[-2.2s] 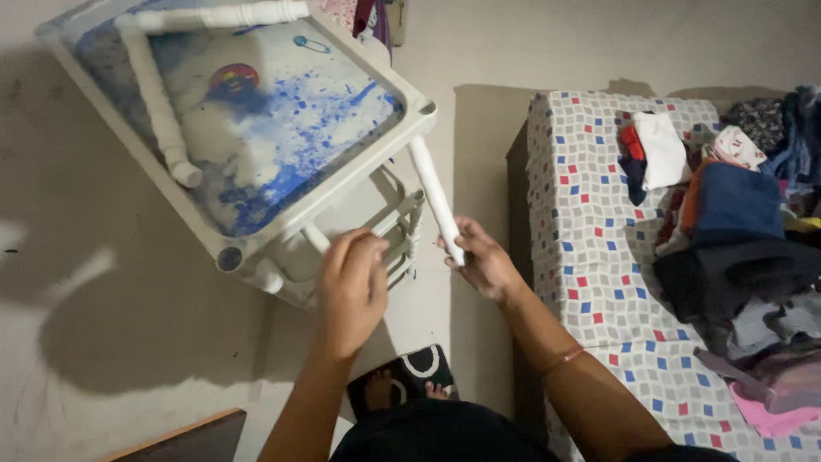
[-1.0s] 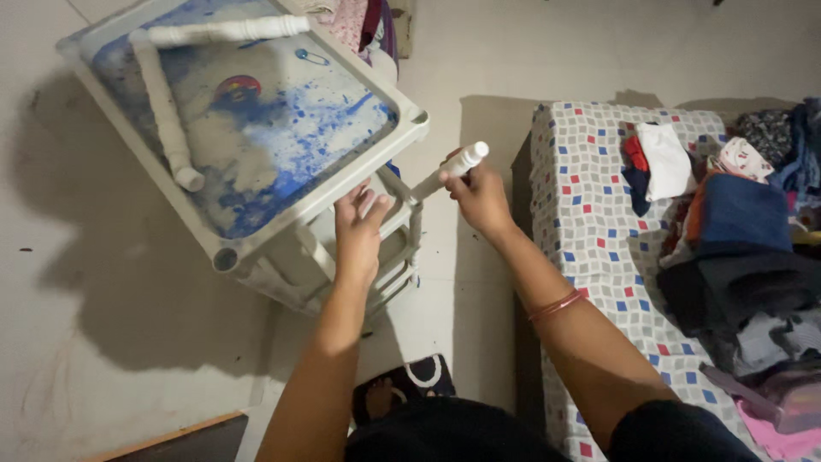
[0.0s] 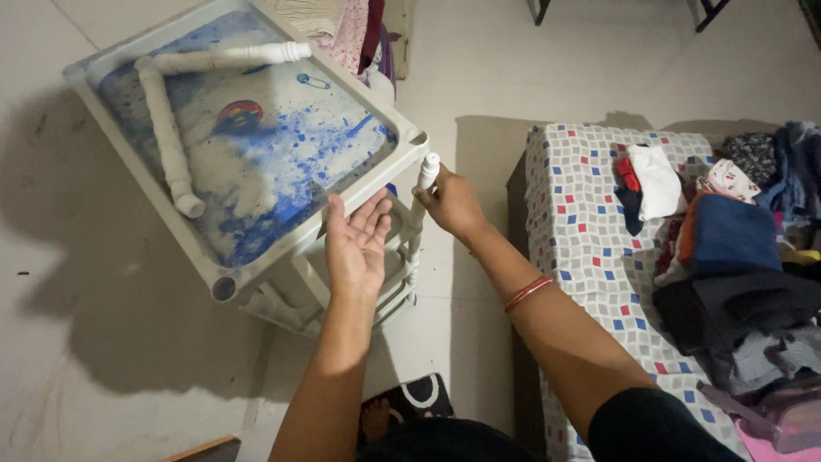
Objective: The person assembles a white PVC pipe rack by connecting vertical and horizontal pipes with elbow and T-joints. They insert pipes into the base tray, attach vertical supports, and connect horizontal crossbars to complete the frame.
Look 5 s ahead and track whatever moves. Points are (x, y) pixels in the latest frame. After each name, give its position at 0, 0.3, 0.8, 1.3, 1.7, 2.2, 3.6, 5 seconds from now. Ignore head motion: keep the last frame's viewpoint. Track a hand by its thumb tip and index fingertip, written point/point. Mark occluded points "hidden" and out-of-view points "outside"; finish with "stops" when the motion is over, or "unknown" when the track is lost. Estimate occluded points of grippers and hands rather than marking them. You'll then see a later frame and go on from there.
white plastic tiered rack with blue-stained top tray: (263, 177) (262, 173) (261, 173) (266, 173) (267, 177) (269, 172) (263, 174) (270, 153)
white ribbed pipe: (423, 190) (428, 199) (494, 117) (447, 195) (429, 204) (423, 186) (415, 194) hidden
left hand: (330, 198)/(368, 187) (335, 196)/(368, 188) (338, 200)/(366, 192) (336, 198)/(368, 190) (334, 200)/(366, 193) (329, 200)/(363, 190) (342, 211)/(354, 209) (406, 173)/(393, 130)
right hand: (415, 190)/(429, 178) (420, 197)/(426, 192) (482, 123)/(478, 104) (447, 183)/(442, 188) (418, 192)/(423, 190) (418, 173)/(419, 170) (412, 138)/(414, 136) (421, 136)/(405, 139)

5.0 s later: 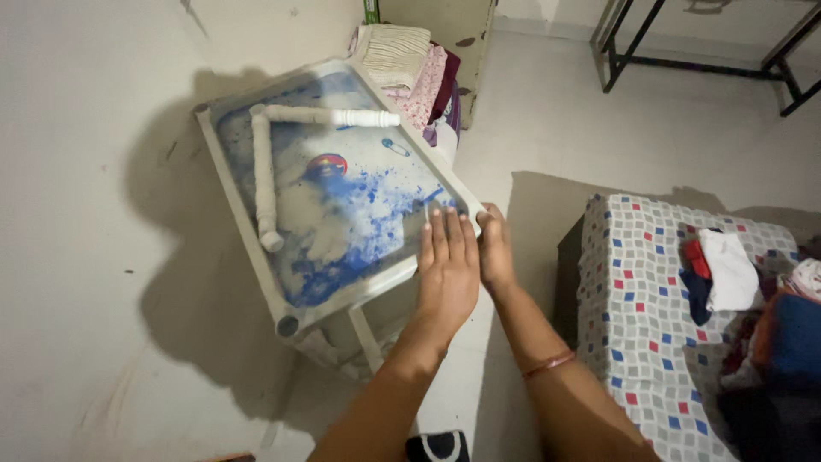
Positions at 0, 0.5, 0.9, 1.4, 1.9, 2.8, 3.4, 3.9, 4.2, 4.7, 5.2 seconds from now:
white plastic tiered rack with blue-stained top tray: (344, 218) (367, 252) (367, 252) (367, 265) (370, 262) (376, 274) (358, 252) stops
white ribbed pipe: hidden hidden hidden hidden hidden (579, 402) (715, 346) (567, 244) (423, 386) (339, 320) (389, 386)
white ribbed pipe: hidden hidden hidden hidden hidden (659, 424) (813, 419) outside (503, 263) (448, 393) (472, 395)
white three-way elbow connector: hidden hidden hidden hidden hidden outside outside (749, 373) (558, 390) (465, 315) (454, 369)
left hand: (467, 253)/(461, 211) (243, 285)/(187, 278) (281, 361)/(290, 336) (342, 380)/(327, 361) (351, 371)/(340, 368) (509, 350)/(495, 336) (463, 328)/(451, 328) (251, 243)/(253, 232) (332, 269)/(318, 218) (395, 316)/(400, 291) (413, 420)/(408, 395)
right hand: (485, 215)/(469, 214) (478, 292)/(479, 281) (414, 308)/(409, 305) (379, 339)/(386, 340) (420, 376)/(424, 347) outside/(622, 457) (759, 437)/(792, 420) (774, 352)/(740, 321) (554, 389)/(534, 362) (457, 334)/(469, 310) (446, 380)/(458, 354)

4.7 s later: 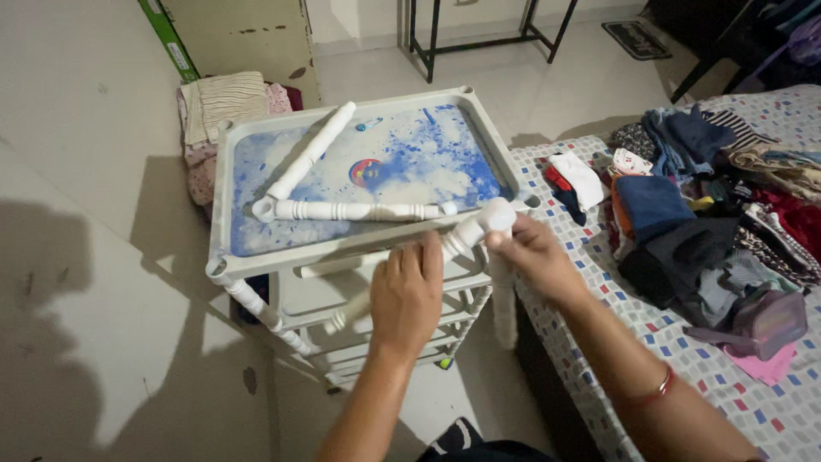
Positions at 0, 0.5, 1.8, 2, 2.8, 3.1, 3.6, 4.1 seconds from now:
white ribbed pipe: (398, 280) (479, 296) (390, 142) stops
white ribbed pipe: (503, 289) (526, 273) (586, 280) (582, 269) (579, 90) (459, 100) (444, 147) (453, 146)
white ribbed pipe: (314, 149) (314, 149) (314, 149) (314, 149) (314, 149) (314, 149) (306, 148) (394, 26)
white ribbed pipe: (359, 210) (359, 210) (359, 210) (359, 210) (359, 210) (359, 210) (350, 219) (313, 137)
white three-way elbow connector: (494, 217) (509, 255) (519, 205) (511, 213) (349, 123) (375, 163) (392, 197) (392, 197)
white three-way elbow connector: (266, 208) (266, 208) (266, 208) (266, 208) (266, 208) (266, 208) (259, 211) (263, 26)
small white pipe cap: (448, 209) (448, 209) (448, 209) (448, 209) (448, 209) (448, 209) (431, 213) (357, 193)
left hand: (436, 256)/(432, 233) (490, 325)/(473, 313) (512, 214)/(526, 197) (493, 214)/(509, 200) (347, 92)/(357, 110) (383, 184)/(358, 164) (279, 206)/(261, 195) (292, 61)/(279, 7)
right hand: (485, 246)/(479, 229) (497, 281)/(495, 256) (517, 242)/(522, 245) (510, 260)/(520, 254) (489, 93)/(486, 79) (466, 147)/(442, 130) (470, 164)/(437, 155) (361, 64)/(345, 24)

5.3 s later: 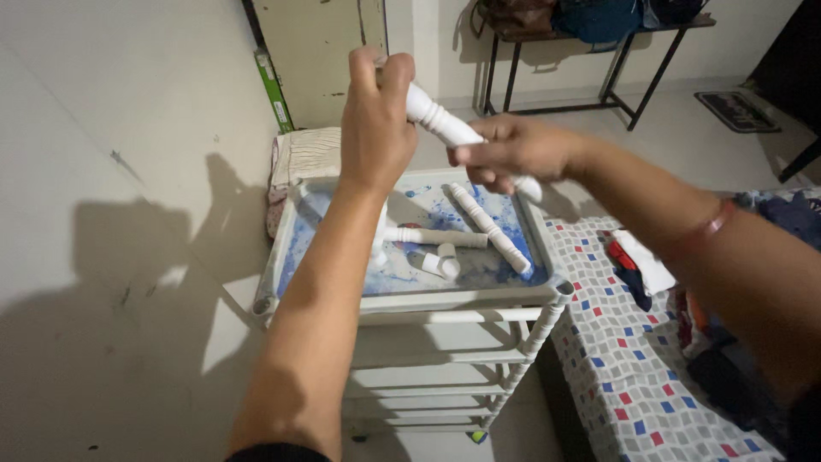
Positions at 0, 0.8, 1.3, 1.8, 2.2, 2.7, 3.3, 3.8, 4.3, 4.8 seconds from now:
white ribbed pipe: (472, 144) (465, 217) (451, 237) stops
white ribbed pipe: (381, 212) (420, 219) (478, 200) (497, 196) (567, 177) (451, 213) (386, 226) (342, 241) (332, 263) (332, 263)
white three-way elbow connector: (400, 92) (348, 130) (400, 139) (410, 170) (353, 230) (357, 247) (365, 276) stops
small white pipe cap: (377, 259) (492, 283) (578, 272) (634, 242) (683, 215) (562, 243) (506, 199) (483, 261) stops
left hand: (394, 106)/(406, 67) (360, 135)/(335, 117) (400, 176)/(368, 118) (398, 174)/(405, 159) (365, 260)/(348, 215) (424, 203)/(444, 169) (394, 238)/(381, 226) (345, 245)/(339, 222) (287, 288)/(272, 245) (334, 410)/(334, 389)
right hand: (453, 163)/(463, 161) (462, 223)/(461, 199) (457, 215)/(452, 204) (480, 216)/(485, 198) (541, 182)/(540, 153) (471, 219)/(461, 210) (498, 197)/(511, 187) (489, 233)/(499, 210) (461, 367)/(450, 356) (449, 291)/(448, 285)

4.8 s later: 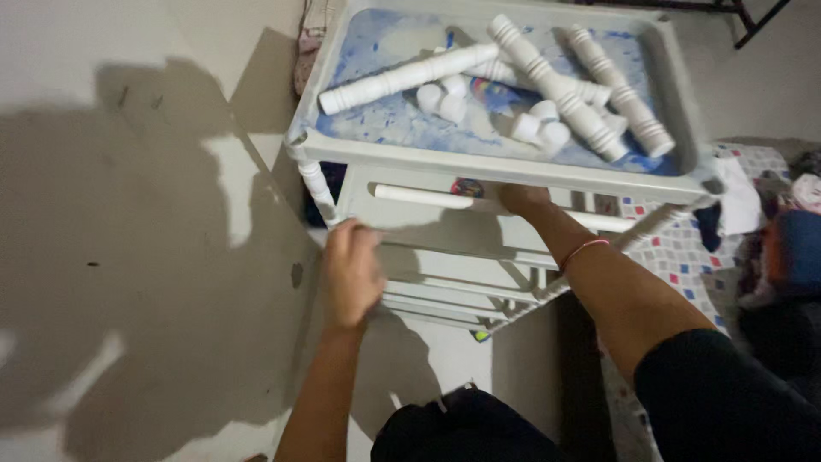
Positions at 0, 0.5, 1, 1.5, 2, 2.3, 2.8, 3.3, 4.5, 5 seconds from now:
white plastic tiered rack with blue-stained top tray: (481, 154) (481, 154) (481, 154) (475, 156) (502, 152) (494, 156) (492, 150) stops
white ribbed pipe: (408, 78) (408, 78) (408, 78) (408, 78) (408, 78) (460, 108) outside outside outside (469, 33)
white three-way elbow connector: hidden (532, 186) (566, 179) (612, 115) stops
short white pipe coupling: hidden hidden hidden (518, 74) (518, 74) (518, 74) (518, 74) (518, 74) (509, 71) (557, 49)
left hand: (369, 258)/(373, 238) (400, 145)/(398, 131) (505, 244)/(515, 231) (329, 116)/(287, 95) (393, 191)/(364, 155) (429, 144)/(426, 133) outside (338, 23)/outside outside (433, 118)/(423, 79)
right hand: (501, 181)/(502, 175) (543, 174)/(534, 180) (573, 198)/(563, 177) (597, 189)/(636, 145) (684, 150)/(693, 102) (679, 139)/(683, 100) (675, 136)/(676, 104) (676, 141)/(675, 104) (515, 108)/(514, 90) (539, 85)/(546, 56)

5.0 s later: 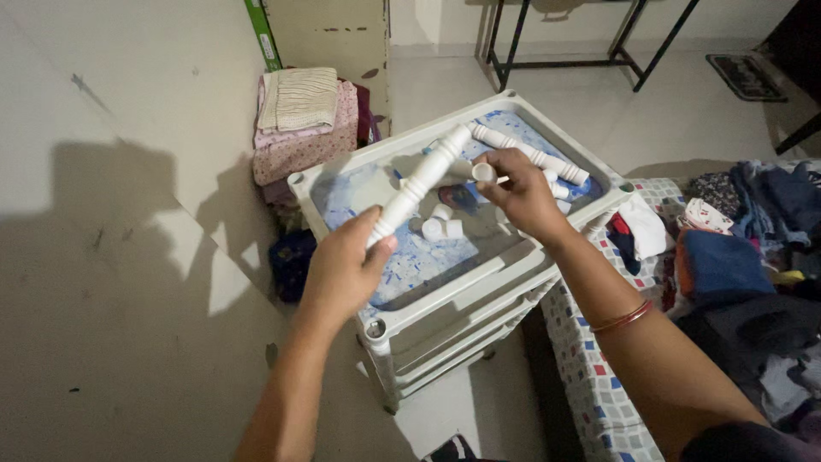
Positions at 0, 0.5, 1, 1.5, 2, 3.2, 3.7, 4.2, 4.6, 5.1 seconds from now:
white ribbed pipe: (532, 154) (532, 154) (532, 154) (532, 154) (532, 154) (532, 154) (532, 154) (532, 154) (532, 154) (559, 139)
white ribbed pipe: (413, 190) (432, 208) (433, 219) (433, 218) (455, 241) (386, 132) (341, 148) (342, 150) (342, 138) (342, 138)
short white pipe coupling: (484, 172) (498, 158) (505, 172) (508, 142) (484, 102) (317, 163) (307, 167) (326, 175) (331, 170) (331, 170)
left hand: (394, 236)/(380, 205) (400, 257)/(390, 222) (397, 266)/(388, 232) (394, 265)/(401, 251) (435, 271)/(460, 281) (278, 190)/(275, 176) (308, 178)/(300, 159) (328, 186)/(322, 173) (324, 183)/(295, 157) (418, 226)/(423, 202)
right hand: (476, 185)/(477, 162) (493, 174)/(488, 142) (500, 190)/(487, 165) (494, 161)/(485, 117) (523, 76)/(480, 94) (358, 156)/(355, 134) (325, 176)/(316, 152) (326, 180)/(324, 167) (405, 193)/(403, 143) (599, 161)/(591, 139)

